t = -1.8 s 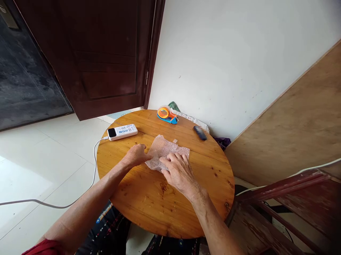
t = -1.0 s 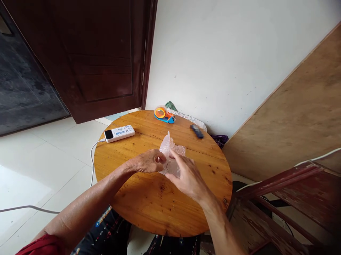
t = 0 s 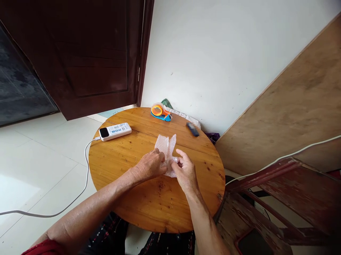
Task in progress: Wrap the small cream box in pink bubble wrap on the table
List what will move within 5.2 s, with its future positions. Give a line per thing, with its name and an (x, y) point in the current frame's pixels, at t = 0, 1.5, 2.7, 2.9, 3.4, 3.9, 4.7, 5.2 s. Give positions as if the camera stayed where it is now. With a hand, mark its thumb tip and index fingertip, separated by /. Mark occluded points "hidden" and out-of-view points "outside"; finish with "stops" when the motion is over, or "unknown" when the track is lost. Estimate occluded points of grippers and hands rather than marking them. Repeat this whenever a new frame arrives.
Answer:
pink bubble wrap sheet: (167, 154) (164, 154) (165, 153) (163, 160) (164, 163) (161, 157) stops
left hand: (163, 165)/(162, 162) (162, 167)/(169, 157) (160, 161)/(157, 155) (159, 160)/(156, 149) (158, 168)/(164, 156) (159, 159)/(154, 159) (159, 161)/(160, 154) (159, 160)/(158, 146)
right hand: (170, 159)/(174, 149) (170, 155)/(166, 145) (165, 150)/(167, 151) (165, 159)/(163, 159) (165, 165)/(162, 161) (160, 153)/(159, 152) (162, 156)/(159, 155) (162, 149)/(160, 151)

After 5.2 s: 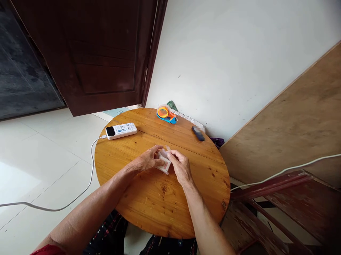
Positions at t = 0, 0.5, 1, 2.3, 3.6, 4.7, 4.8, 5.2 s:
pink bubble wrap sheet: (164, 161) (163, 161) (163, 161) (162, 159) (161, 160) (163, 161) (164, 162) (164, 168)
left hand: (163, 163)/(163, 148) (162, 159)/(163, 147) (162, 158)/(162, 147) (162, 158)/(162, 145) (158, 155)/(159, 144) (160, 159)/(165, 147) (160, 161)/(165, 148) (166, 164)/(167, 163)
right hand: (167, 152)/(165, 154) (168, 153)/(166, 159) (168, 155)/(163, 157) (165, 164)/(164, 153) (168, 163)/(166, 158) (173, 159)/(170, 161) (177, 157)/(174, 159) (191, 154)/(186, 153)

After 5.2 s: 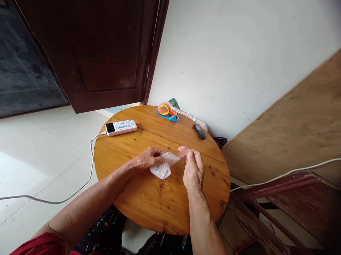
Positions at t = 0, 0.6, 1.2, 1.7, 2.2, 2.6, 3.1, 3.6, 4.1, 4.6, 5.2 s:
pink bubble wrap sheet: (163, 165) (162, 166) (167, 165) (168, 165) (166, 162) (165, 157) (167, 168) (164, 169) stops
small cream box: hidden hidden (161, 177) (159, 174) (164, 170) (163, 165) (163, 165) (163, 163) (202, 170) stops
left hand: (165, 162)/(166, 160) (167, 153)/(160, 155) (163, 147)/(158, 150) (167, 156)/(162, 154) (153, 146)/(150, 137) (149, 142)/(148, 132) (158, 153)/(150, 160) (158, 184)/(159, 153) (163, 187)/(162, 158) (166, 185)/(163, 166) (167, 186)/(163, 168)
right hand: (190, 152)/(185, 151) (176, 153)/(180, 150) (183, 152)/(182, 155) (181, 152)/(178, 152) (183, 155)/(187, 150) (184, 154)/(189, 147) (165, 187)/(159, 181) (165, 170)/(165, 156) (205, 171)/(208, 159) (184, 141)/(180, 140) (177, 133)/(173, 134)

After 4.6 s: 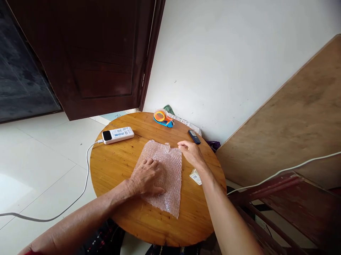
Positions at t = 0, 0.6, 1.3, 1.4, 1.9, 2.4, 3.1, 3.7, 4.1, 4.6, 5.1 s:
pink bubble wrap sheet: (161, 175) (162, 175) (160, 170) (161, 172) (158, 173) (158, 174) (158, 174) (158, 174) (158, 174) (160, 174) (163, 165)
small cream box: (197, 176) (197, 176) (197, 176) (197, 176) (197, 176) (199, 173) (165, 165) (162, 169) stops
left hand: (164, 192)/(161, 172) (166, 193)/(161, 175) (164, 191)/(161, 171) (161, 190)/(160, 170) (171, 205)/(177, 186) (173, 209)/(175, 188) (170, 202)/(169, 186) (151, 193)/(151, 183) (151, 195)/(153, 183) (142, 195)/(146, 196) (151, 172)/(153, 173)
right hand: (180, 147)/(176, 146) (174, 139)/(169, 140) (173, 189)/(168, 168) (176, 192)/(169, 168) (178, 191)/(171, 172) (196, 173)/(197, 164) (165, 167)/(164, 158) (162, 176)/(162, 163) (163, 177)/(164, 160) (163, 175)/(164, 161) (177, 168)/(170, 158)

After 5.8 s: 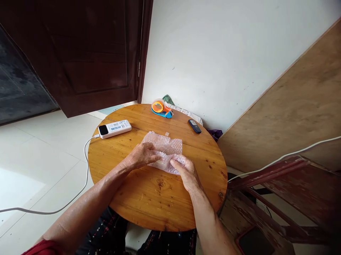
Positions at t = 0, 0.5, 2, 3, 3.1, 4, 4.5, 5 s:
left hand: (159, 157)/(155, 154) (158, 157)/(155, 157) (143, 152)/(148, 147) (158, 157)/(161, 158) (160, 160)/(162, 161) (162, 163)/(161, 162) (165, 162)/(163, 162) (162, 163)/(163, 148)
right hand: (171, 159)/(169, 158) (172, 158)/(171, 160) (161, 166)/(156, 160) (159, 163)/(158, 148) (160, 164)/(160, 148) (175, 161)/(182, 151) (165, 155)/(167, 147) (171, 164)/(165, 149)

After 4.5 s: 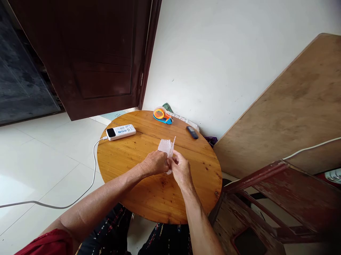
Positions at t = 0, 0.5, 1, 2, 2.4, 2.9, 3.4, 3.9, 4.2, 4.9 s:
pink bubble wrap sheet: (167, 153) (166, 154) (166, 155) (167, 155) (167, 155) (169, 154) (167, 159) (165, 169) (166, 164) (165, 161)
left hand: (167, 163)/(165, 164) (165, 164)/(165, 151) (163, 165)/(166, 150) (163, 168)/(169, 160) (163, 168)/(172, 163) (163, 168)/(171, 163) (162, 164)/(161, 151) (158, 170)/(167, 161) (161, 167)/(162, 163) (164, 161)/(163, 147)
right hand: (168, 157)/(169, 150) (173, 164)/(167, 151) (176, 159)/(174, 150) (167, 149)/(169, 150) (168, 150)/(169, 151) (168, 150)/(167, 149) (171, 159)/(166, 157) (170, 174)/(163, 164) (168, 166)/(165, 162) (168, 151)/(165, 152)

